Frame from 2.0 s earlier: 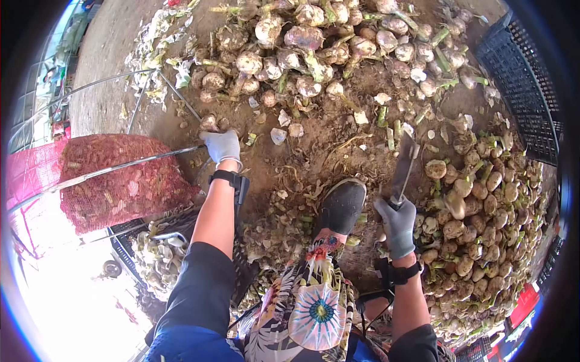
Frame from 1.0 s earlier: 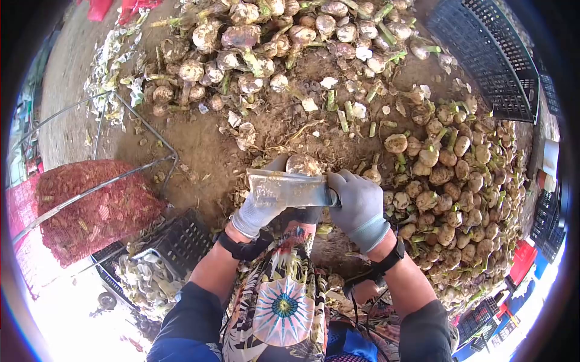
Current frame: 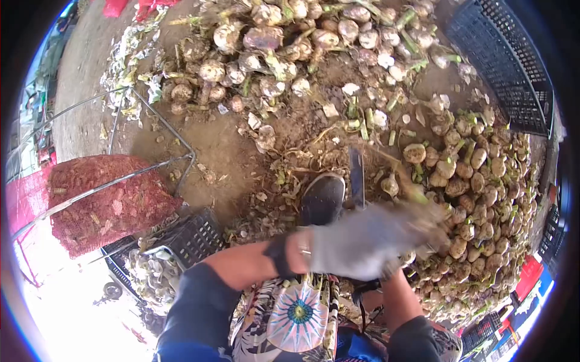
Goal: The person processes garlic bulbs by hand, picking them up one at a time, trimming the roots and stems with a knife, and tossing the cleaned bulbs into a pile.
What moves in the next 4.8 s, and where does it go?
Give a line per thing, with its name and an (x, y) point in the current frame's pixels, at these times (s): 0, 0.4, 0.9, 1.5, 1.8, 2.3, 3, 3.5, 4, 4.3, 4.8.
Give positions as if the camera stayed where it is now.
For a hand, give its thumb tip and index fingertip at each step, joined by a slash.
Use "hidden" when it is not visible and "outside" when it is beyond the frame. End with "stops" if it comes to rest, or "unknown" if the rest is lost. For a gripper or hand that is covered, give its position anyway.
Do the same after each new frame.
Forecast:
steel cleaver knife: (357, 176) (396, 162) (401, 162) (419, 151) (433, 119) (357, 188) (386, 137) (327, 196) (326, 197) (323, 195) (404, 153)
large purple garlic bulb: (263, 38) (263, 38) (331, 78) (358, 59) (387, 153) (354, 153) (341, 174) (330, 169) (328, 167) (325, 167) (339, 189)
left hand: (382, 242)/(421, 226) (293, 94)/(281, 65) (297, 124)/(282, 111) (363, 79)/(346, 53) (378, 170)/(386, 124) (336, 186)/(350, 152) (331, 191)/(334, 162) (315, 199)/(319, 180) (314, 206)/(309, 168) (308, 199)/(304, 163) (339, 200)/(349, 171)
right hand: (365, 209)/(360, 202) (372, 194)/(373, 188) (375, 193)/(375, 186) (391, 185)/(392, 178) (411, 146)/(401, 139) (373, 205)/(380, 182) (365, 180)/(367, 168) (360, 214)/(365, 196) (353, 218)/(363, 204) (355, 203)/(359, 193) (370, 192)/(359, 186)

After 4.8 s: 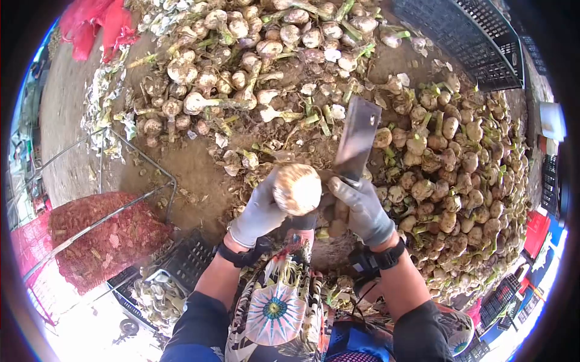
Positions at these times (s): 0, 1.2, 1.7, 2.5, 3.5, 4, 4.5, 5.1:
steel cleaver knife: (357, 140) (348, 151) (281, 193) (283, 196) (325, 163) (327, 173) (285, 196) (305, 177)
small garlic bulb: (250, 160) (246, 165) (280, 177) (285, 179) (370, 188) hidden hidden hidden
small garlic bulb: (283, 162) (283, 162) (283, 162) (283, 162) (283, 162) (290, 172) (292, 178) (291, 180)
left hand: (302, 199)/(305, 170) (251, 180)/(251, 159) (279, 191)/(271, 173) (283, 202)/(276, 179) (342, 205)/(352, 176) (290, 189)/(289, 169) (285, 204)/(277, 172) (295, 209)/(303, 196)
right hand: (328, 185)/(320, 182) (330, 187)/(330, 179) (315, 204)/(313, 189) (319, 204)/(316, 191) (326, 205)/(324, 203) (324, 198)/(326, 188) (323, 204)/(318, 184) (318, 197)/(316, 185)

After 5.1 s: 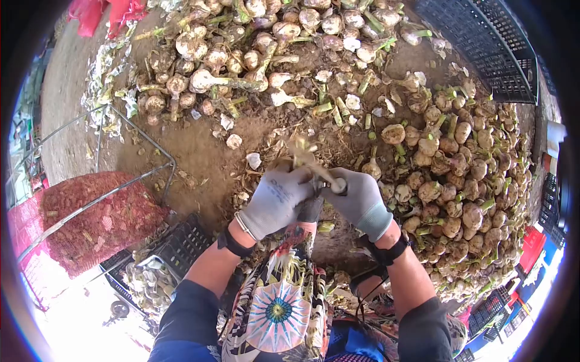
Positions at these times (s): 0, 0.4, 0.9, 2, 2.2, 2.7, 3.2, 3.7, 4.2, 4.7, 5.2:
steel cleaver knife: (315, 167) (345, 139) (376, 126) (294, 183) (337, 153) (327, 160) (367, 146) (366, 103) (292, 176) (315, 147) (379, 140)
small garlic bulb: (301, 168) (405, 182) hidden hidden hidden hidden hidden hidden hidden hidden hidden
white garlic bulb: (279, 98) (279, 98) (295, 133) (302, 162) (300, 179) (294, 157) hidden hidden hidden hidden hidden
white long-stemmed garlic bulb: (201, 81) (201, 81) (201, 81) (201, 81) (201, 81) (201, 81) (200, 79) (306, 149) (303, 155) (302, 158) hidden
dirty long-stemmed garlic bulb: (256, 81) (256, 81) (256, 81) (256, 81) (256, 81) (256, 81) (256, 81) (256, 81) (256, 81) (256, 81) (283, 102)
left hand: (302, 200)/(312, 187) (356, 172)/(373, 148) (296, 127)/(303, 116) (297, 194)/(285, 151) (309, 198)/(305, 163) (297, 180)/(307, 176) (211, 83)/(187, 83) (311, 169)/(308, 130) (298, 183)/(294, 153) (309, 187)/(315, 179) (278, 101)/(287, 79)
right hand: (328, 189)/(326, 177) (351, 179)/(348, 179) (341, 160)/(338, 152) (342, 191)/(333, 170) (351, 183)/(352, 169) (340, 186)/(345, 178) (345, 180)/(346, 176) (320, 146)/(319, 129) (338, 181)/(332, 165) (334, 173)/(334, 158) (356, 175)/(357, 172)

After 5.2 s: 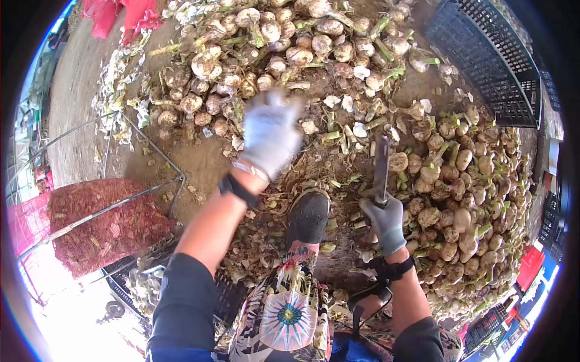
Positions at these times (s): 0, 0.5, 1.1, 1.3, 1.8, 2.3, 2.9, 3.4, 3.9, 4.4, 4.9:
steel cleaver knife: (382, 169) (383, 140) (306, 202) (308, 201) (341, 170) (358, 155) (380, 134) (402, 142) (317, 186) (314, 192) (376, 164)
dirty long-stemmed garlic bulb: (293, 130) (329, 166) (319, 180) (319, 179) (319, 203) (462, 246) hidden hidden hidden hidden hidden
pale garlic bulb: (266, 82) (266, 82) (266, 82) (266, 82) (266, 82) (266, 82) (318, 132) (346, 161) (329, 170) (326, 177) (328, 211)
left hand: (289, 130)/(299, 109) (337, 191)/(327, 149) (315, 214)/(302, 166) (311, 215)/(301, 169) (319, 218)/(326, 199) (369, 175)/(389, 159) (301, 139)/(311, 118) (347, 172)/(345, 142) (325, 199)/(320, 161) (316, 207)/(308, 164) (330, 230)/(329, 210)
right hand: (358, 202)/(360, 198) (344, 168)/(342, 157) (350, 210)/(348, 197) (347, 207)/(346, 195) (351, 200)/(353, 186) (353, 203)/(355, 201) (349, 169)/(349, 160) (360, 166)/(360, 155) (351, 204)/(352, 186) (348, 204)/(349, 187) (372, 190)/(377, 180)

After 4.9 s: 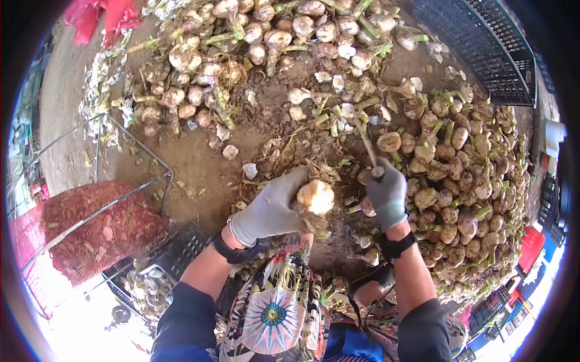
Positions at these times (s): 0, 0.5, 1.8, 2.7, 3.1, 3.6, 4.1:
steel cleaver knife: (367, 145) (335, 154) (288, 186) (376, 134) (331, 158) (359, 140) (285, 189)
pale garlic bulb: (315, 196) (408, 198) hidden hidden hidden hidden hidden
round garlic bulb: hidden hidden (302, 160) (326, 185) (299, 175) (407, 231) hidden
tan garlic bulb: hidden hidden (248, 140) (248, 140) (248, 140) (270, 147) (292, 166)
left hand: (320, 217)/(318, 195) (385, 231)/(419, 215) (296, 186)/(292, 156) (304, 181)/(308, 161) (311, 188)/(312, 176) (263, 166)/(257, 149) (301, 192)/(299, 164)
right hand: (364, 172)/(369, 162) (373, 189)/(361, 178) (331, 191)/(331, 169) (340, 171)/(331, 165) (341, 185)/(338, 176) (328, 173)/(327, 164) (330, 195)/(324, 176)

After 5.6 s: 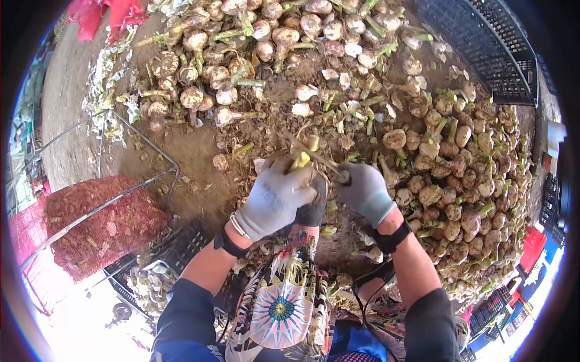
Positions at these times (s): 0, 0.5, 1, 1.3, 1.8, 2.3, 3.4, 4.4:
steel cleaver knife: (316, 157) (371, 145) (348, 129) (292, 188) (351, 154) (337, 163) (292, 180) (329, 151)
small brownish garlic bulb: (220, 162) (219, 157) (298, 172) (296, 167) (304, 186) (405, 212) hidden hidden
pinkish white garlic bulb: (224, 116) (224, 116) (224, 116) (224, 116) (224, 116) (224, 116) (301, 157) (417, 209)
left hand: (298, 194)/(310, 186) (230, 171)/(231, 159) (304, 184)/(297, 158) (299, 190)/(296, 169) (320, 209)/(312, 180) (377, 235)/(400, 212) (303, 185)/(289, 145) (363, 193)/(375, 165)
right hand: (338, 184)/(337, 173) (348, 179)/(349, 171) (313, 169)/(310, 160) (325, 196)/(323, 176) (352, 182)/(356, 173) (343, 194)/(343, 186) (335, 189)/(328, 163) (340, 190)/(340, 183)

